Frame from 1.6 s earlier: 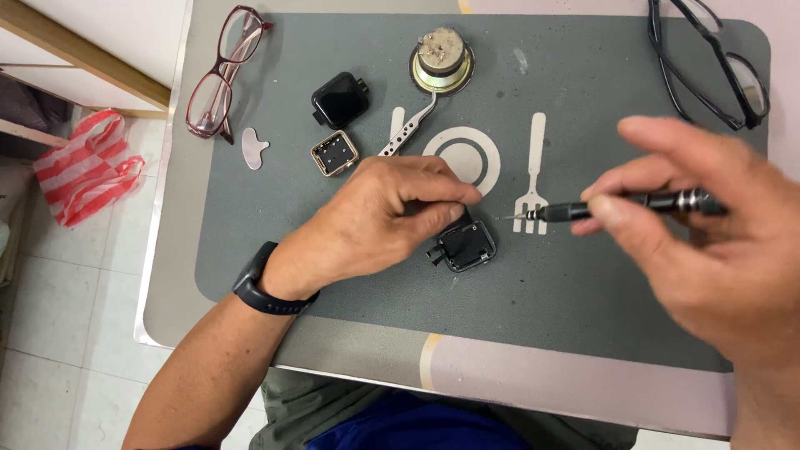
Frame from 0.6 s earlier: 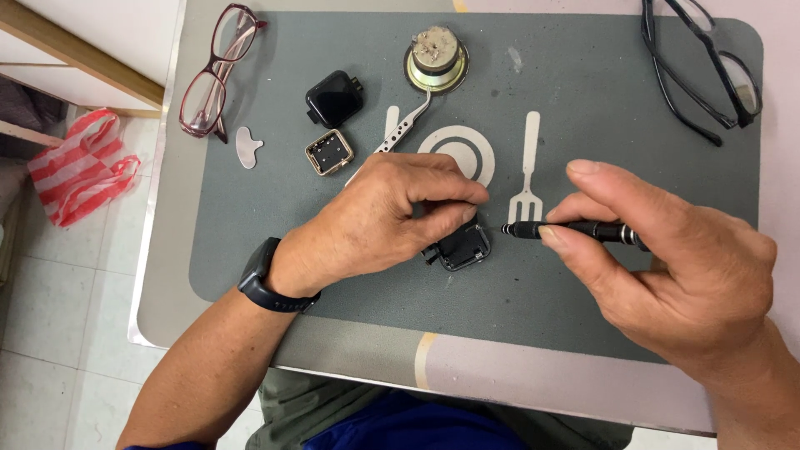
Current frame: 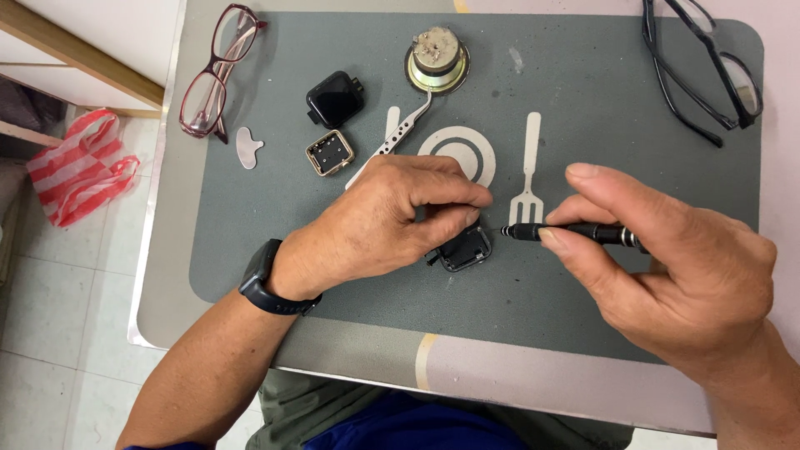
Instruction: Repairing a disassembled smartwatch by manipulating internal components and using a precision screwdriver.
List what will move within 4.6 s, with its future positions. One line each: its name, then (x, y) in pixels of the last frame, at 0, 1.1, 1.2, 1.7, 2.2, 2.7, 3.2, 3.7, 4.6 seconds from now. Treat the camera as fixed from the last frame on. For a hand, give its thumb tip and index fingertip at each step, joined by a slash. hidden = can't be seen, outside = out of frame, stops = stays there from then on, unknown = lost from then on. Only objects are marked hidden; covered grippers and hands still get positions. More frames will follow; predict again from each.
black precision screwdriver: (578, 233) (517, 218) (516, 217) hidden hidden hidden hidden (486, 210) hidden
left hand: (475, 211)/(493, 203) (463, 204)/(473, 210) (465, 204)/(473, 210) (466, 203)/(473, 208) (469, 201)/(463, 206) (449, 222)/(462, 203) (469, 267)/(456, 237) (460, 266)/(452, 233) (460, 268)/(453, 235)
right hand: (550, 221)/(586, 170) (511, 200)/(468, 160) (508, 202)/(465, 160) (499, 205)/(460, 168) (486, 211)/(451, 177) (455, 209)/(461, 182) (463, 201)/(450, 184) (486, 200)/(478, 197) (450, 207)/(445, 199)

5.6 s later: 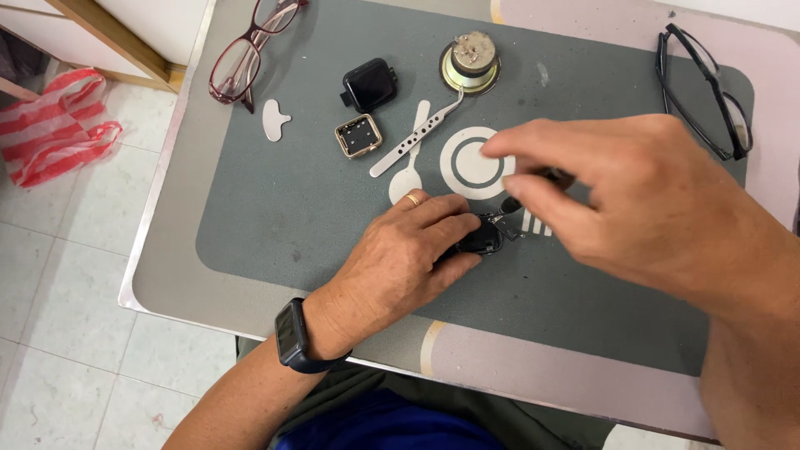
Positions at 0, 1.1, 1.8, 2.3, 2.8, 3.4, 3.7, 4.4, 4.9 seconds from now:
black precision screwdriver: (525, 194) (560, 195) (542, 206) (539, 206) (538, 200) (529, 195) (534, 197) (516, 191) (522, 196)
left hand: (479, 258)/(478, 221) (477, 259)/(480, 219) (480, 259)/(479, 221) (480, 259)/(480, 222) (481, 258)/(480, 221) (474, 257)/(484, 195) (475, 257)/(482, 194) stops
right hand: (522, 176)/(492, 152) (556, 188)/(533, 148) (527, 197)/(519, 172) (531, 204)/(503, 163) (507, 182)/(497, 156) (494, 182)/(491, 162) (494, 192)/(489, 169) (495, 198)/(460, 147) (490, 191)/(467, 157)

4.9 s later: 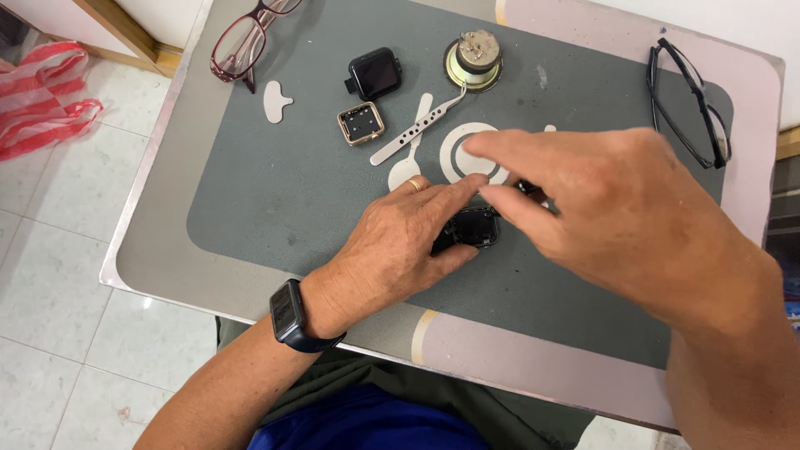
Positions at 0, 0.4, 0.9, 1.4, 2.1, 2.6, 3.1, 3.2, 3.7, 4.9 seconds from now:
right hand: (495, 182)/(475, 147) (504, 188)/(470, 143) (508, 183)/(481, 150) (516, 190)/(480, 146) (505, 187)/(488, 143) (512, 190)/(479, 140) (507, 185)/(470, 143) (495, 178)/(477, 148) (506, 185)/(501, 148) (520, 180)/(490, 159)

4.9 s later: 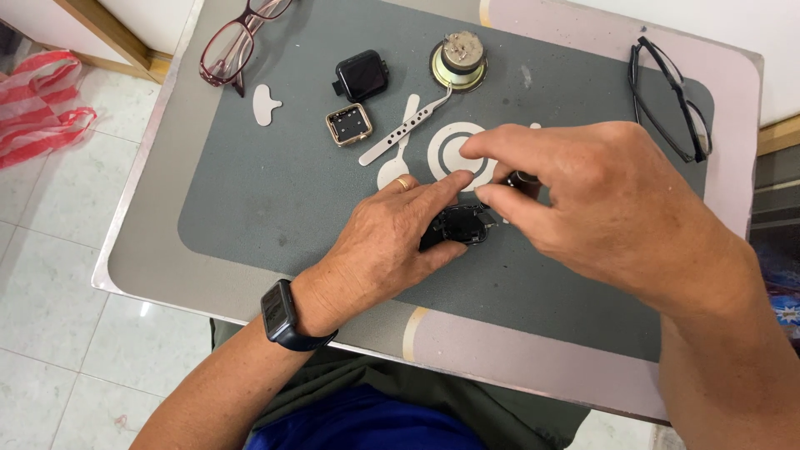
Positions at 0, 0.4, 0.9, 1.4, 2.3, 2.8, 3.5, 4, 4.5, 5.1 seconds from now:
black precision screwdriver: (520, 183) (526, 173) (573, 143) (534, 277) (490, 271) (536, 252) (599, 188) (608, 154) (577, 212) (553, 213)
open black smartwatch housing: (460, 225) (460, 225) (464, 212) (438, 203) (479, 250) (466, 234) (475, 234) (477, 197) (472, 200) (478, 206)
left hand: (459, 246)/(464, 178) (458, 247)/(465, 177) (457, 231)/(461, 174) (450, 219)/(432, 182) (473, 250)/(478, 225) (441, 349)/(432, 305) (405, 241)/(488, 234) (461, 228)/(479, 199) (455, 227)/(479, 181) (454, 229)/(490, 180)
right hand: (501, 176)/(471, 156) (489, 183)/(474, 140) (568, 129)/(554, 73) (525, 234)/(503, 215) (483, 237)/(483, 252) (539, 225)/(524, 225) (596, 152)/(603, 171) (596, 156)/(600, 107) (553, 186)/(577, 195) (523, 193)/(564, 198)

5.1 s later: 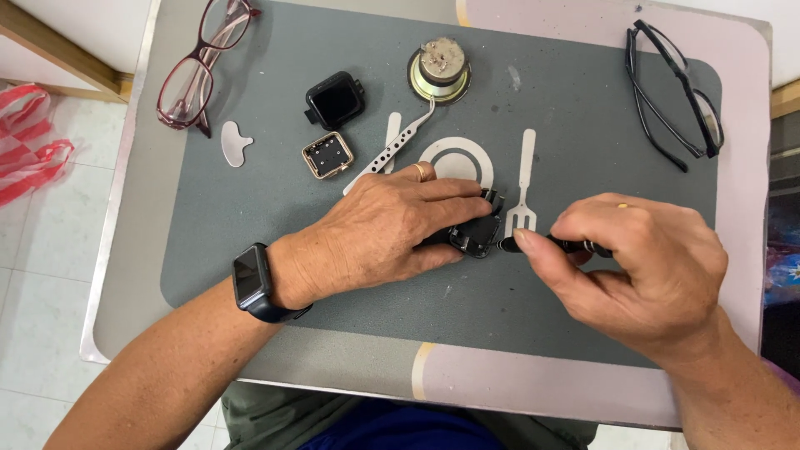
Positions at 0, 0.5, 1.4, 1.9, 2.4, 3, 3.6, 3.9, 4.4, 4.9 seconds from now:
black precision screwdriver: (559, 245) (561, 244) (558, 253) (511, 253) (538, 250) (531, 248) (524, 258) (535, 251) (534, 256) (553, 242)
open black smartwatch housing: (476, 233) (476, 232) (474, 233) (476, 235) (478, 236) (491, 225) (483, 229) (485, 227) (486, 233) (486, 226)
left hand: (453, 257)/(487, 203) (458, 255)/(482, 214) (459, 258)/(482, 230) (469, 257)/(486, 230) (484, 275)/(491, 233) (479, 264)/(488, 240) (479, 260)/(494, 243) stops
right hand: (524, 223)/(570, 230) (521, 223)/(566, 230) (515, 227)/(561, 242) (524, 237)/(536, 251) (499, 225)/(530, 237) (514, 247)/(491, 207) (510, 255)/(480, 216) (510, 247)/(492, 204) (526, 252)/(488, 214) (535, 242)/(505, 196)

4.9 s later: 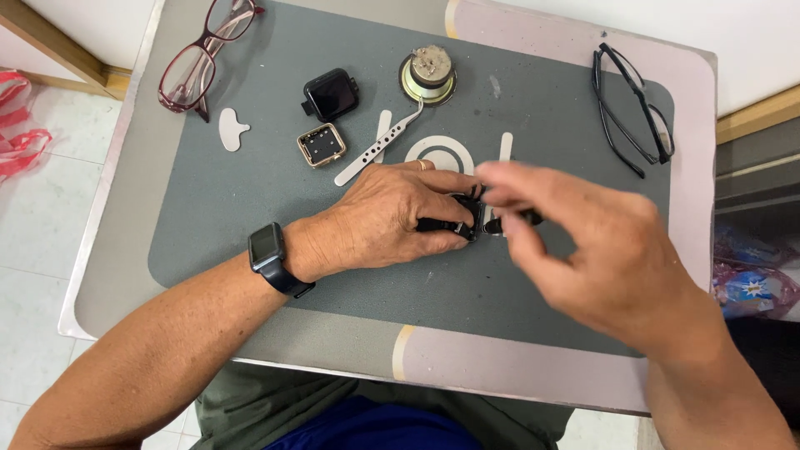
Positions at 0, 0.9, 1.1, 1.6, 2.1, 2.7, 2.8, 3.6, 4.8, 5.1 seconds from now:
black precision screwdriver: (522, 219) (521, 224) (523, 223) (529, 216) (579, 198) (598, 165) (592, 167) (586, 171) (572, 178) (574, 177)
small black and silver watch component: (441, 226) (440, 226) (442, 227) (443, 228) (436, 216) (450, 195) (453, 197) (446, 200) (438, 185) (444, 181)
left hand: (460, 242)/(472, 227) (461, 245)/(476, 227) (463, 241)/(476, 226) (460, 240)/(473, 230) (457, 225)/(468, 221) (446, 194)/(464, 188) (447, 201)/(462, 188) (443, 216)/(458, 196) (437, 201)/(456, 185) (440, 189)/(454, 182)
right hand: (507, 220)/(481, 175) (499, 225)/(484, 169) (519, 218)/(484, 175) (506, 214)/(496, 162) (559, 184)/(568, 122) (613, 142)/(639, 93) (608, 143)/(630, 95) (601, 151)/(617, 97) (594, 155)/(603, 105) (593, 154)/(603, 105)

